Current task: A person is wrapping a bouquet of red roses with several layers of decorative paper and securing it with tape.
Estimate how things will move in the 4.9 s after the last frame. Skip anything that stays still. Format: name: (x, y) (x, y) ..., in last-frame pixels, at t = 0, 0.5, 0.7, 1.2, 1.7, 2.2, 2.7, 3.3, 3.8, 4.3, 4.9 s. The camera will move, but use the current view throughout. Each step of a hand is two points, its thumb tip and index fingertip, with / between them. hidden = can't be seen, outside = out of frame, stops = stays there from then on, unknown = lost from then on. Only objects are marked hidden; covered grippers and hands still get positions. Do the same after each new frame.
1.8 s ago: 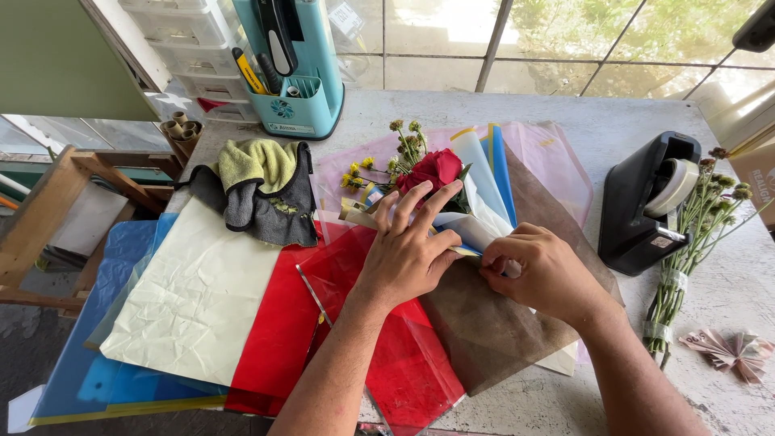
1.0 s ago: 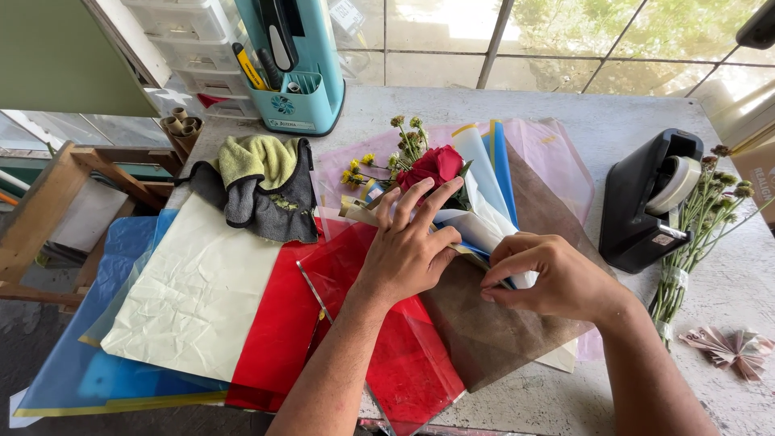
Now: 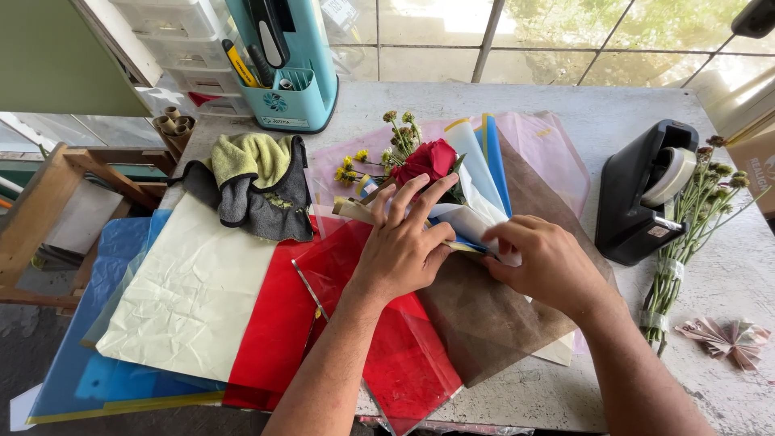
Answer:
red rose bouquet in layered wrapping paper: (446, 188) (445, 190) (445, 191) (445, 189) (445, 189) (447, 189) (445, 188) (445, 192) (447, 196) (474, 158) (527, 150)
left hand: (457, 241)/(444, 237) (461, 245)/(448, 237) (463, 247)/(446, 235) (461, 247)/(445, 234) (459, 242)/(443, 235) (459, 242)/(443, 234) (448, 238)/(435, 228) (369, 187)/(307, 159) (346, 165)/(377, 155) (347, 191)/(386, 160) (356, 175)/(363, 150)
right hand: (485, 265)/(491, 242) (490, 257)/(484, 246) (493, 256)/(491, 246) (481, 275)/(480, 256) (474, 280)/(475, 263) (472, 275)/(480, 264) (472, 277)/(485, 277) (473, 247)/(512, 231) (449, 272)/(486, 262) (452, 253)/(468, 233) (479, 245)/(482, 198)

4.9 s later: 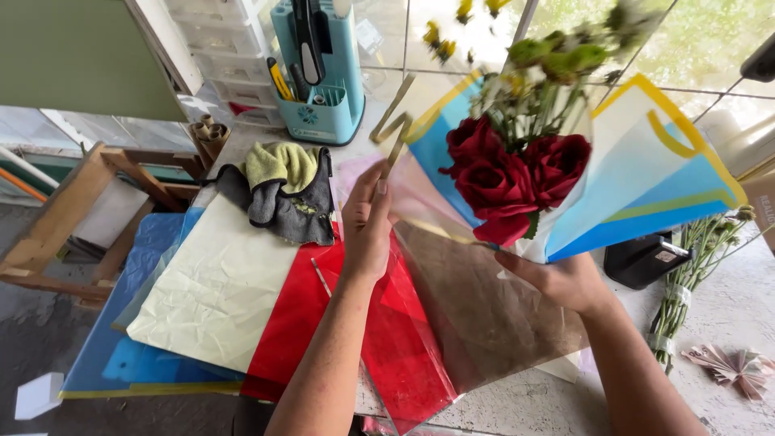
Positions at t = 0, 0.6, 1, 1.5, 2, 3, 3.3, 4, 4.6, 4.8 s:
red rose bouquet in layered wrapping paper: (539, 170) (536, 177) (533, 188) (527, 195) (565, 170) (545, 193) (549, 192) (561, 186) (559, 170) (551, 171)
left hand: (380, 185)/(387, 163) (392, 192)/(391, 173) (390, 189)/(397, 189) (400, 193)/(407, 206) (378, 189)/(401, 181) (403, 197)/(409, 185) (382, 190)/(397, 196) (498, 278)/(475, 264) (504, 282)/(485, 254) (485, 285)/(475, 267)
right hand: (491, 255)/(496, 212) (524, 255)/(524, 206) (540, 268)/(529, 233) (556, 283)/(544, 251) (548, 266)/(539, 231) (555, 268)/(545, 221) (557, 264)/(544, 223) (487, 262)/(505, 273) (481, 262)/(485, 226) (487, 258)/(503, 225)

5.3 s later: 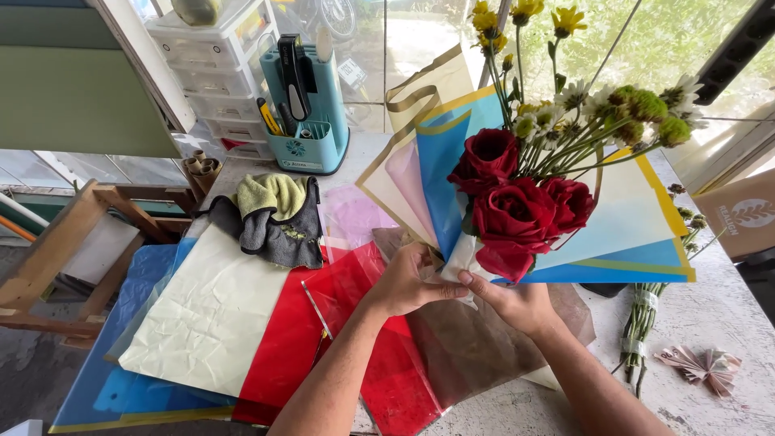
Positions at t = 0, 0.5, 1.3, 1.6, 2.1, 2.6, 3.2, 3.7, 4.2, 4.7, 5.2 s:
red rose bouquet in layered wrapping paper: (518, 191) (511, 179) (510, 186) (517, 175) (512, 179) (512, 172) (507, 176) (494, 178) (461, 220) stops
left hand: (469, 299)/(461, 264) (454, 264)/(435, 232) (413, 226)/(410, 229) (427, 231)/(429, 235) (442, 236)/(436, 244) (443, 239)/(440, 239) (427, 238)/(424, 242) (433, 241)/(428, 244) (439, 262)/(431, 261) (441, 270)/(436, 269) (439, 272)/(437, 271)
right hand: (464, 268)/(489, 249) (461, 265)/(482, 234) (478, 250)/(489, 240) (490, 251)/(501, 229) (485, 250)/(498, 216) (483, 250)/(498, 219) (498, 246)/(493, 242) (494, 249)/(489, 253) (476, 263)/(495, 275) (464, 285)/(464, 273) (460, 287)/(469, 289)

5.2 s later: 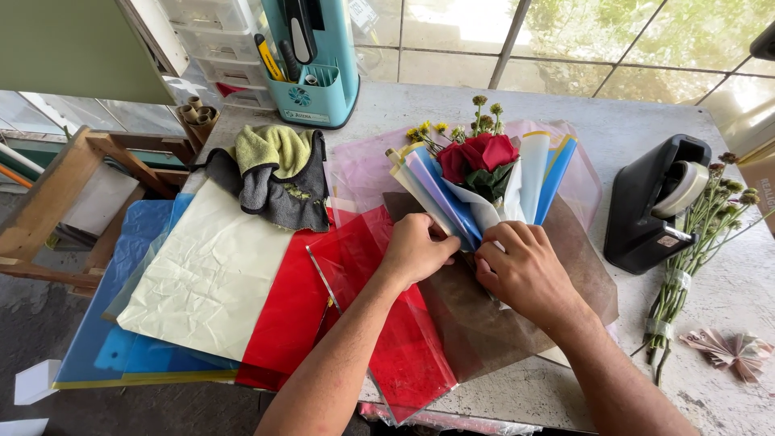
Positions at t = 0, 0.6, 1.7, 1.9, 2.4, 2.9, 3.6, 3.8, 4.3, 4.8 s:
red rose bouquet in layered wrapping paper: (486, 189) (487, 189) (492, 190) (491, 190) (493, 192) (490, 193) (490, 192) (489, 193) (492, 194) (510, 160)
left hand: (457, 243)/(454, 242) (454, 243)/(452, 245) (474, 243)/(460, 240) (471, 243)/(460, 245) (465, 239)/(455, 243) (466, 239)/(456, 241) (457, 231)/(446, 232) (456, 230)/(444, 233) (461, 224)/(456, 223) (456, 217)/(443, 204)
right hand: (478, 259)/(488, 262) (484, 292)/(486, 284) (504, 255)/(523, 207) (495, 259)/(519, 216) (485, 265)/(481, 246) (481, 293)/(462, 269) (456, 306)/(448, 298) (516, 252)/(535, 204) (480, 255)/(541, 200) (483, 251)/(571, 199)

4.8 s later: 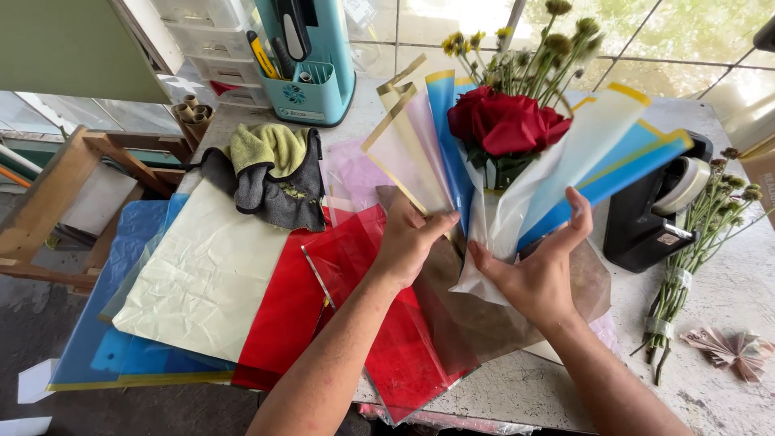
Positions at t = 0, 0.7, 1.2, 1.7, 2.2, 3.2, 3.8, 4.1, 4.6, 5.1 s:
red rose bouquet in layered wrapping paper: (506, 157) (534, 136) (530, 140) (498, 160) (493, 181) (501, 183) stops
left hand: (452, 216)/(440, 202) (443, 209)/(462, 208) (482, 242)/(444, 276) (477, 219)/(474, 208) (467, 240)/(451, 215) (476, 233)/(457, 216) (470, 243)/(455, 239) (471, 244)/(461, 238) (470, 245)/(459, 242) (468, 246)/(458, 247)
right hand: (479, 250)/(567, 196) (491, 239)/(596, 215) (489, 246)/(606, 227) (487, 235)/(596, 177) (486, 241)/(558, 176) (498, 236)/(496, 223) (482, 249)/(478, 242) (477, 263)/(471, 258) stops

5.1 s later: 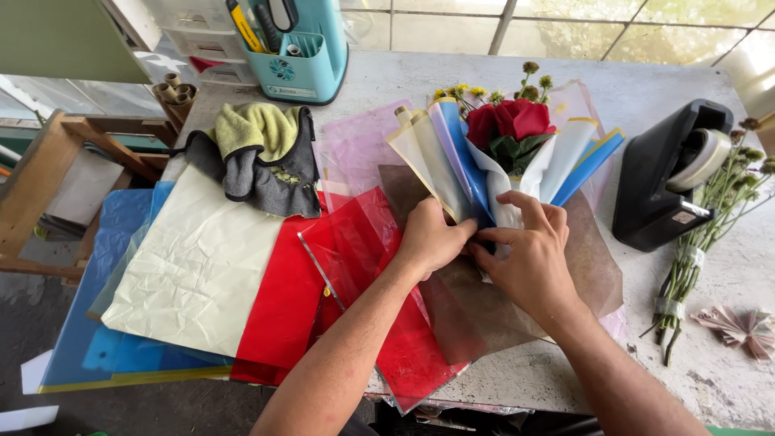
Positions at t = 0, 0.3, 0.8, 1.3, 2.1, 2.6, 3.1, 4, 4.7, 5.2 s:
red rose bouquet in layered wrapping paper: (509, 160) (506, 157) (511, 158) (508, 160) (508, 160) (515, 153) (554, 103) (567, 113) (549, 112) (588, 111)
left hand: (472, 229)/(461, 230) (474, 229)/(464, 231) (483, 227)/(475, 239) (484, 225)/(476, 237) (470, 227)/(457, 235) (496, 220)/(477, 188) (492, 219)/(480, 200) (402, 156)/(409, 155) (505, 228)/(491, 242) (495, 218)/(481, 217)
right hand: (477, 251)/(477, 239) (480, 247)/(493, 223) (486, 240)/(493, 240) (467, 263)/(487, 238) (516, 235)/(521, 219) (489, 236)/(524, 231) (485, 234)/(509, 198) (493, 233)/(498, 206) (491, 234)/(493, 210) (495, 222)/(505, 217)

